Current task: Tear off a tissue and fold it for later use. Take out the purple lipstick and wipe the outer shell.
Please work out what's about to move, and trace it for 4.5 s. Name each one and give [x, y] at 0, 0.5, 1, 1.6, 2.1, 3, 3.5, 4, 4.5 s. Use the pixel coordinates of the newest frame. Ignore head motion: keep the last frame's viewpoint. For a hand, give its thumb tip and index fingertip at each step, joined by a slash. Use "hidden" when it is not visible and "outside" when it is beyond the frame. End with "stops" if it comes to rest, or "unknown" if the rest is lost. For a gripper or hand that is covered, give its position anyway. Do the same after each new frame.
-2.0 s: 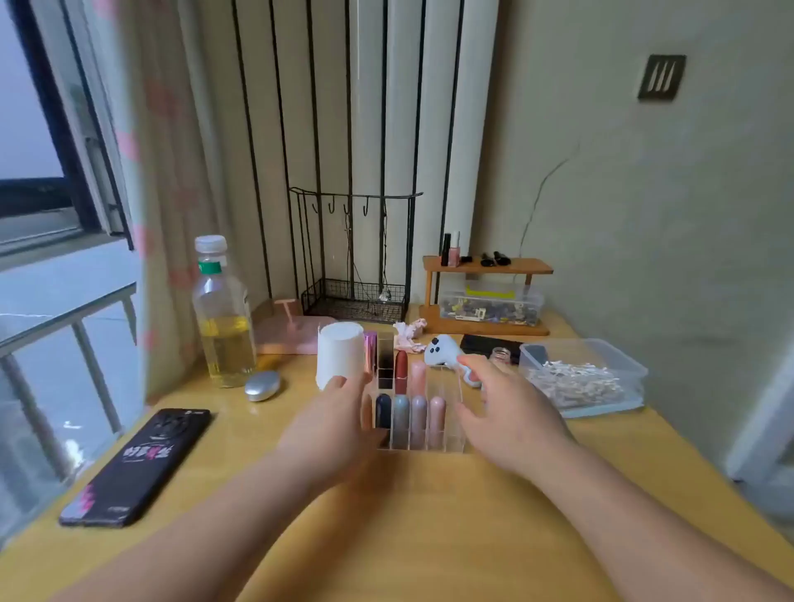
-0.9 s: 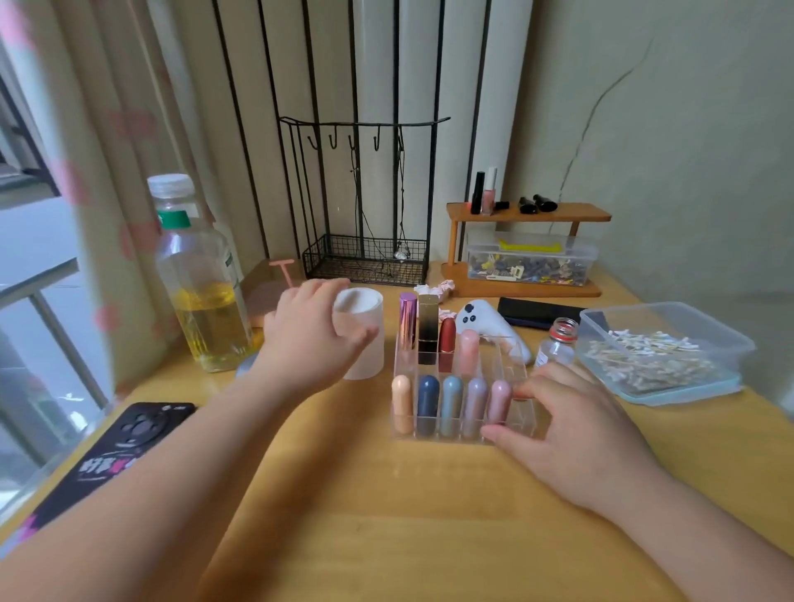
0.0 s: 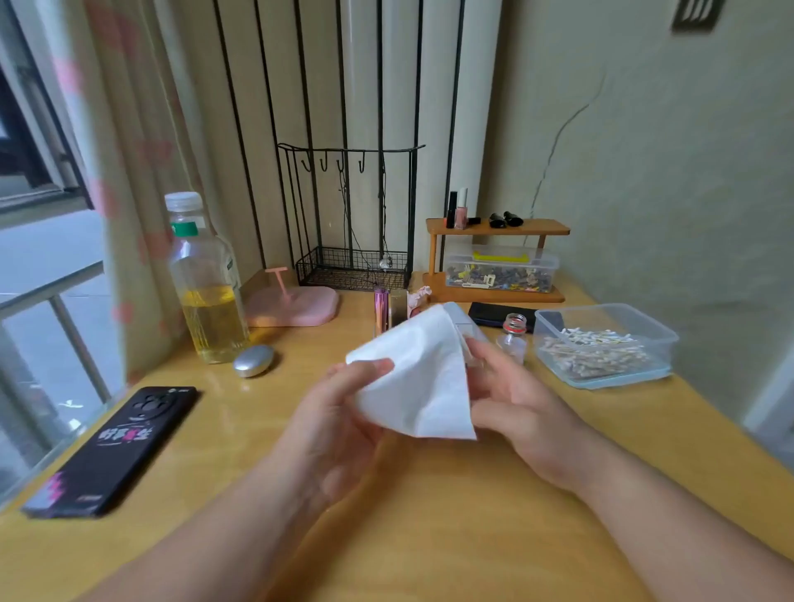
white toilet paper roll: [403, 372] [423, 416] [417, 442] [384, 458] [302, 384] [323, 350] stops
white tissue sheet: hidden hidden [490, 503] [480, 478] [497, 480] [448, 507] [472, 504] [472, 506] [443, 527]
red bottle cap: hidden hidden hidden hidden hidden [514, 409] [515, 407] [501, 416] [496, 418]
left hand: [393, 367]/[392, 353] [421, 400]/[429, 401] [416, 461]/[441, 406] [408, 421]/[403, 392] [332, 341]/[279, 325] [333, 350]/[283, 295] [471, 496]/[463, 473] [486, 506]/[462, 491] [464, 513]/[446, 483]
right hand: [464, 413]/[435, 351] [461, 436]/[449, 382] [470, 450]/[444, 397] [463, 417]/[481, 443] [473, 417]/[498, 442] [431, 469]/[451, 444] [492, 412]/[510, 404] [491, 421]/[489, 392] [475, 388]/[482, 370]

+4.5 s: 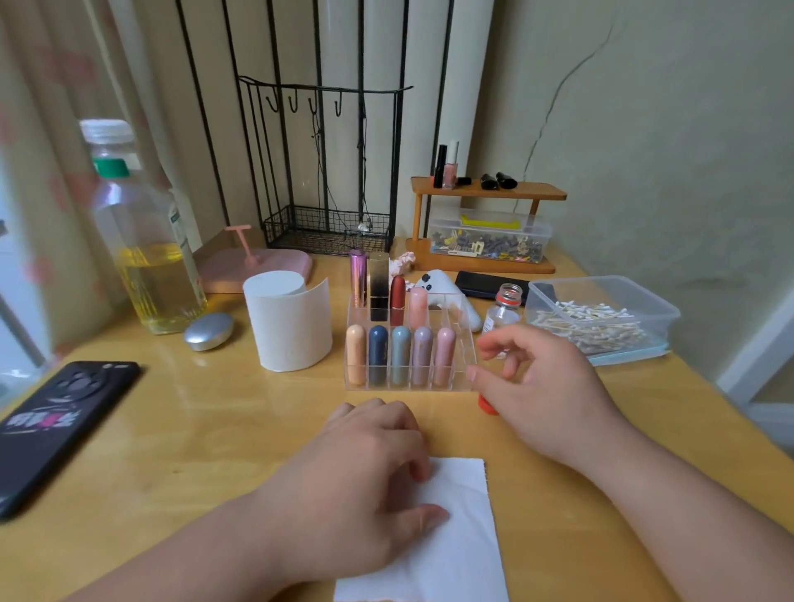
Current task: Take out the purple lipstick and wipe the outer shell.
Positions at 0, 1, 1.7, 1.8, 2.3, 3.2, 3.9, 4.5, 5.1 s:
white tissue sheet: [428, 540] [425, 522] [438, 533] [442, 545] [422, 556] [427, 527] stops
purple metallic lipstick cap: [357, 268] [357, 268] [446, 198] [477, 278] [472, 404] [471, 435] [534, 391] [470, 418] [462, 436]
rose-gold lipstick tube with pale pink base: [359, 298] [359, 298] [414, 255] [450, 342] [464, 455] [432, 455] [429, 417] [428, 431] [402, 406]
left hand: [452, 516]/[430, 478] [429, 464]/[407, 471] [442, 542]/[436, 496] [445, 543]/[438, 498] [459, 532]/[413, 485] [466, 460]/[475, 442] [434, 448]/[440, 439] [449, 460]/[440, 438] [420, 437]/[398, 405]
right hand: [466, 368]/[474, 347] [372, 277]/[383, 236] [440, 193]/[462, 151] [471, 270]/[492, 220] [454, 441]/[456, 434] [458, 448]/[469, 438] [525, 397]/[548, 387] [456, 433]/[467, 382] [456, 452]/[449, 399]

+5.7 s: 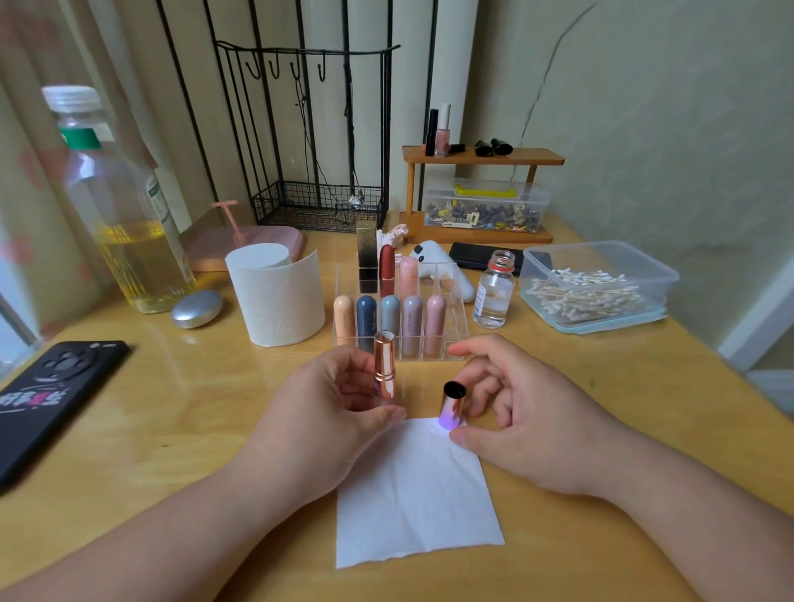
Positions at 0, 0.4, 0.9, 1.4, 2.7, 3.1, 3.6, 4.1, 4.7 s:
white tissue sheet: [413, 490] [413, 490] [425, 437] [416, 489] [463, 526] [510, 484] [489, 391] [539, 386] [511, 432]
purple metallic lipstick cap: [452, 406] [451, 397] [451, 397] [451, 397] [431, 454] [442, 463] [411, 401] [432, 422] [433, 441]
left hand: [402, 414]/[390, 385] [404, 415]/[367, 358] [417, 419]/[371, 358] [412, 460]/[363, 417] [457, 478]/[455, 469] [466, 505]/[473, 461] [447, 438]/[443, 416] [454, 435]/[453, 449] [448, 446]/[464, 471]
right hand: [452, 432]/[443, 351] [461, 427]/[458, 338] [490, 390]/[473, 365] [449, 400]/[440, 368] [451, 455]/[461, 390] [498, 462]/[518, 447] [504, 357]/[440, 341] [507, 374]/[510, 383] [503, 395]/[484, 412]

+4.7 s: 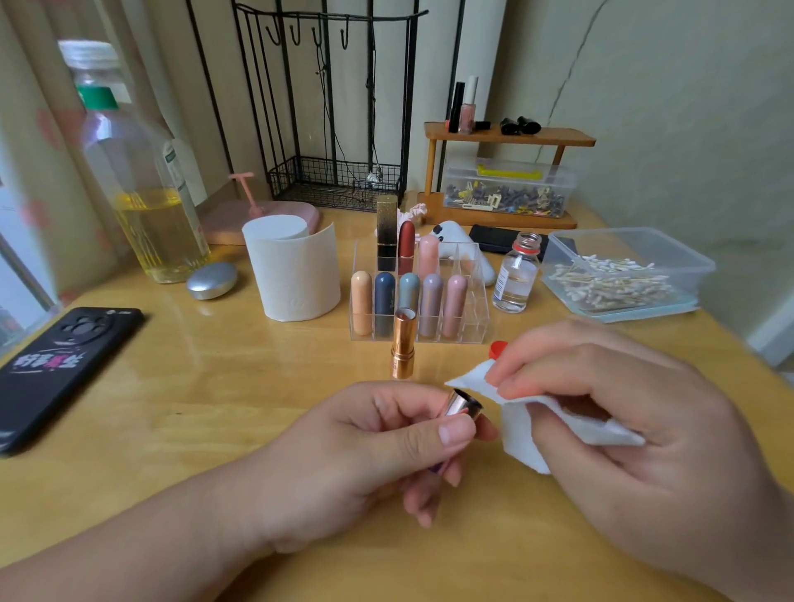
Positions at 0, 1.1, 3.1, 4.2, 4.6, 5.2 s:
white tissue sheet: [540, 416] hidden hidden [570, 452] [564, 454] [557, 457]
purple metallic lipstick cap: [454, 422] hidden hidden [471, 413] [461, 426] [456, 427]

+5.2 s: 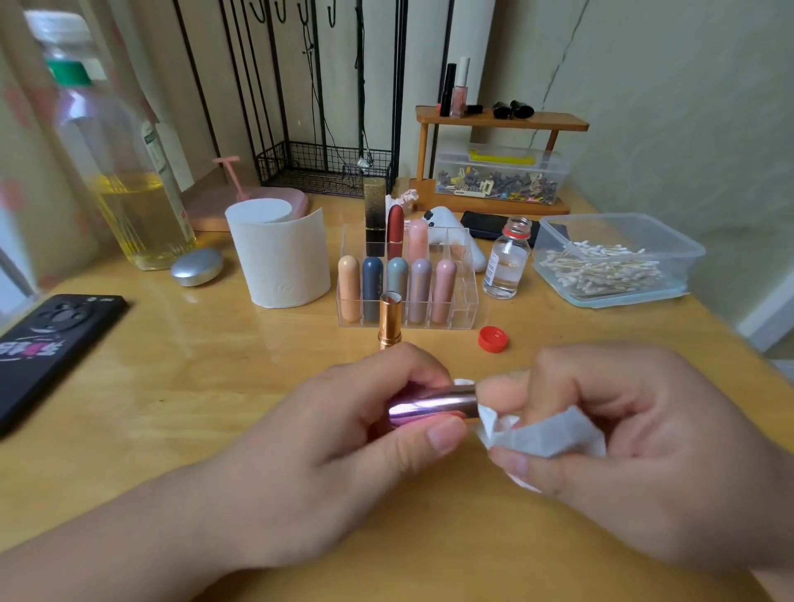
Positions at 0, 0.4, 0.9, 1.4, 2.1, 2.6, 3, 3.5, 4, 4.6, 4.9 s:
white tissue sheet: [536, 434] [521, 421] [575, 372] [552, 387] [466, 391] [460, 470] [466, 481] stops
purple metallic lipstick cap: [433, 405] [442, 401] [430, 361] [445, 379] [408, 312] [445, 352] [469, 393] [470, 410] stops
cotton swab: hidden hidden hidden hidden hidden hidden hidden hidden [590, 253] [569, 265] [542, 297]
left hand: [478, 404]/[455, 426] [450, 396]/[465, 439] [430, 376]/[465, 375] [439, 391]/[464, 391] [415, 343]/[434, 340] [450, 366]/[457, 373] [486, 407]/[483, 417] [487, 423]/[493, 431] [486, 418]/[498, 421] [488, 416]/[498, 429] [493, 414]/[502, 422]
right hand: [498, 454]/[568, 463] [495, 442]/[556, 447] [537, 328]/[557, 308] [518, 347]/[480, 335] [467, 403]/[432, 394] [496, 470]/[544, 483] [529, 370]/[575, 393] [580, 257]/[590, 255] [584, 254]/[587, 250] [568, 268]/[549, 249] [540, 300]/[532, 252]

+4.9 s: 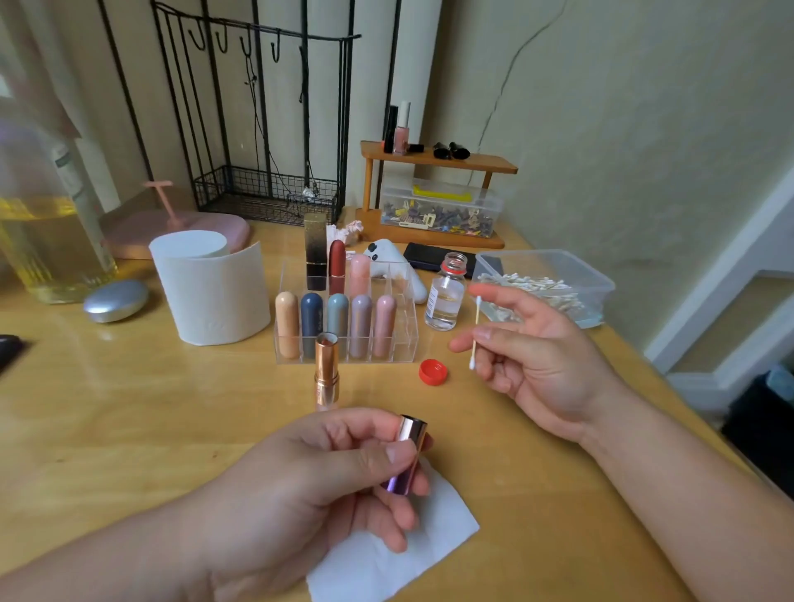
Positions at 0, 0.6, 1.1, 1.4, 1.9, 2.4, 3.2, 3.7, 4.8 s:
purple metallic lipstick cap: [404, 454] [409, 456] [415, 455] [418, 462] [420, 462] [420, 462] [422, 457] [413, 443] [423, 466]
cotton swab: [475, 333] [475, 340] [481, 329] [461, 348] [454, 358] [457, 362] [454, 353] [498, 344] [474, 426]
left hand: [425, 459]/[435, 464] [424, 465]/[431, 469] [427, 481]/[434, 463] [431, 499]/[439, 463] [434, 496]/[438, 469] [433, 496]/[440, 469] [432, 494]/[448, 458] [424, 484]/[441, 442] [428, 516]/[443, 471]
right hand: [473, 336]/[465, 290] [473, 341]/[478, 328] [480, 321]/[468, 331] [463, 350]/[452, 349] [447, 352]/[459, 367] [440, 360]/[456, 368] [457, 355]/[454, 350] [515, 333]/[516, 336] [482, 419]/[483, 412]

